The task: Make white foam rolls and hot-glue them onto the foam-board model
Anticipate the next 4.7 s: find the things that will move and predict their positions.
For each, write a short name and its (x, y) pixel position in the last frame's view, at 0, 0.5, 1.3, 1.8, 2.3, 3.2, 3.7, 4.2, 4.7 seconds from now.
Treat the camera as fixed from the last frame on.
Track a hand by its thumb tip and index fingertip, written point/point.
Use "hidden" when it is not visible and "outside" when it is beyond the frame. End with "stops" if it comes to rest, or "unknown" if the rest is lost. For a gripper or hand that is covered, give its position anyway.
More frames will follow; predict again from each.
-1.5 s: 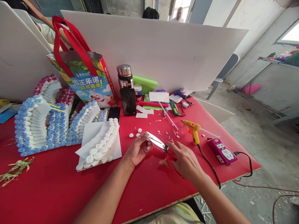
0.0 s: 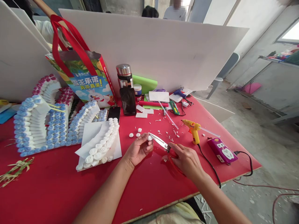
scissors with red and yellow handles: (168, 148) (176, 140) (180, 136) stops
white foam scraps: (166, 135) (166, 135) (166, 135) (166, 135) (166, 135) (166, 135) (160, 123) (159, 131) (158, 123)
left hand: (149, 135)/(148, 139) (149, 136)/(150, 133) (155, 138)/(156, 137) (155, 138)/(156, 137) (137, 146)/(138, 137) (147, 138)/(143, 132) (137, 144)/(136, 146) (137, 143)/(136, 135) (137, 142)/(135, 145)
right hand: (167, 154)/(168, 146) (178, 146)/(179, 137) (164, 135)/(160, 131) (168, 132)/(163, 131) (157, 139)/(152, 136) (153, 134)/(145, 132) (147, 139)/(146, 126) (139, 139)/(133, 131) (135, 135)/(136, 123)

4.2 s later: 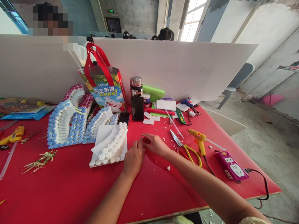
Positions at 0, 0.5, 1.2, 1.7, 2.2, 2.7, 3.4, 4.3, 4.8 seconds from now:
white foam scraps: (164, 138) (164, 130) (164, 137) (163, 145) (162, 145) (157, 148) (155, 153) (162, 157) (164, 154)
left hand: (143, 147)/(142, 139) (143, 147)/(141, 150) (144, 147)/(142, 150) (144, 148)/(143, 149) (144, 148)/(143, 149) (145, 147)/(143, 149) (143, 147)/(142, 149) (142, 145)/(141, 147) (141, 145)/(140, 147)
right hand: (145, 143)/(140, 136) (142, 139)/(143, 129) (149, 127)/(160, 120) (150, 146)/(160, 134) (157, 149)/(168, 137) (152, 139)/(161, 128) (153, 163)/(150, 142) outside/(132, 212) (143, 163)/(142, 147)

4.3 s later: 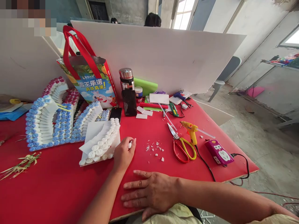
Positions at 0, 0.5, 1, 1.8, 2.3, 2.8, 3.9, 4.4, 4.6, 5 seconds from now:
foam-board model with white rolls: (101, 142) (101, 142) (101, 142) (101, 142) (101, 142) (101, 142) (101, 142) (101, 142) (101, 143) (113, 144)
small white foam roll: (129, 146) (129, 145) (130, 145) (131, 146) (131, 147) (135, 148) (154, 138) hidden hidden hidden
white foam scraps: (155, 150) (157, 147) (163, 162) hidden hidden hidden hidden hidden hidden hidden
left hand: (134, 140)/(134, 142) (134, 140)/(133, 142) (136, 140)/(134, 142) (137, 141)/(135, 144) (137, 142)/(135, 145) (141, 144)/(138, 146) (136, 145)/(136, 134) (76, 147)/(76, 144) (86, 150)/(85, 143) (100, 151)/(97, 145)
right hand: (142, 220)/(126, 206) (137, 158)/(135, 142) (155, 160)/(152, 145) (163, 185)/(156, 168) (146, 164)/(152, 144) (231, 195)/(220, 182) (156, 131)/(156, 124) (151, 135)/(152, 126) (149, 138)/(145, 132) (156, 135)/(151, 131)

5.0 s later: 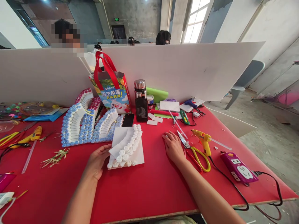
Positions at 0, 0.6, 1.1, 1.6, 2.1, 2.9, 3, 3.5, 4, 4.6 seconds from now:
foam-board model with white rolls: (127, 146) (139, 137) (139, 138) (147, 140) (154, 141) (150, 140) (149, 140) (146, 138) stops
small white foam roll: (161, 141) (161, 141) (161, 141) (161, 141) (161, 141) (161, 141) (161, 141) (161, 141) (173, 143) (176, 151)
left hand: (115, 151)/(113, 146) (128, 136)/(126, 133) (123, 141)/(122, 138) (134, 145)/(131, 139) (148, 152)/(153, 148) (145, 155)/(134, 139) (143, 155)/(133, 139) (148, 160)/(146, 155) (172, 147)/(175, 143) (174, 152)/(172, 147)
right hand: (166, 141)/(162, 136) (167, 141)/(163, 135) (165, 141)/(162, 137) (164, 143)/(160, 139) (167, 139)/(162, 135) (167, 146)/(161, 141) (165, 147)/(160, 142) (187, 141)/(179, 133) (214, 158)/(209, 154) (202, 139)/(204, 144)

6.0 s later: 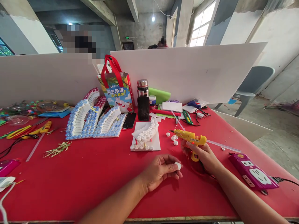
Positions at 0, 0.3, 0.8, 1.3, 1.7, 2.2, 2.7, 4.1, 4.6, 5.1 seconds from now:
yellow hot glue gun: (192, 139) (192, 138) (194, 145) (192, 146) stops
small white foam roll: (178, 166) (168, 151) (165, 145) stops
left hand: (179, 164)/(178, 163) (170, 153)/(169, 149) (164, 146)/(165, 143) stops
right hand: (187, 143)/(184, 147) (188, 141)/(186, 148) (192, 150)/(193, 162) (188, 152)/(193, 164) stops

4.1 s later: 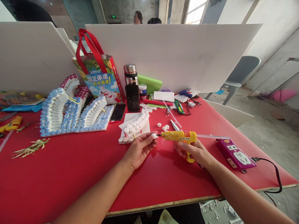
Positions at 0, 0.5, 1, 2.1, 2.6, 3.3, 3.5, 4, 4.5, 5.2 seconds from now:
yellow hot glue gun: (183, 137) (183, 137) (183, 137) (199, 124) stops
small white foam roll: (155, 136) (155, 136) (154, 135) (154, 137) (155, 138) (153, 136) (152, 137) (149, 136) (150, 135) (145, 138)
left hand: (154, 138)/(155, 133) (154, 138)/(155, 133) (153, 137)/(154, 133) (154, 139)/(155, 135) (155, 140)/(155, 137) (152, 138)/(152, 137) (152, 138)/(152, 138) (151, 138)/(150, 139) (150, 139)/(150, 138) (154, 172)/(159, 181)
right hand: (178, 143)/(182, 153) (178, 143)/(183, 154) (177, 143)/(183, 153) (192, 126)/(195, 133) (193, 128)/(201, 135) (156, 143)/(154, 141) (155, 142)/(154, 140) (154, 141)/(151, 139) (154, 138)/(151, 135) (146, 139)/(146, 138)

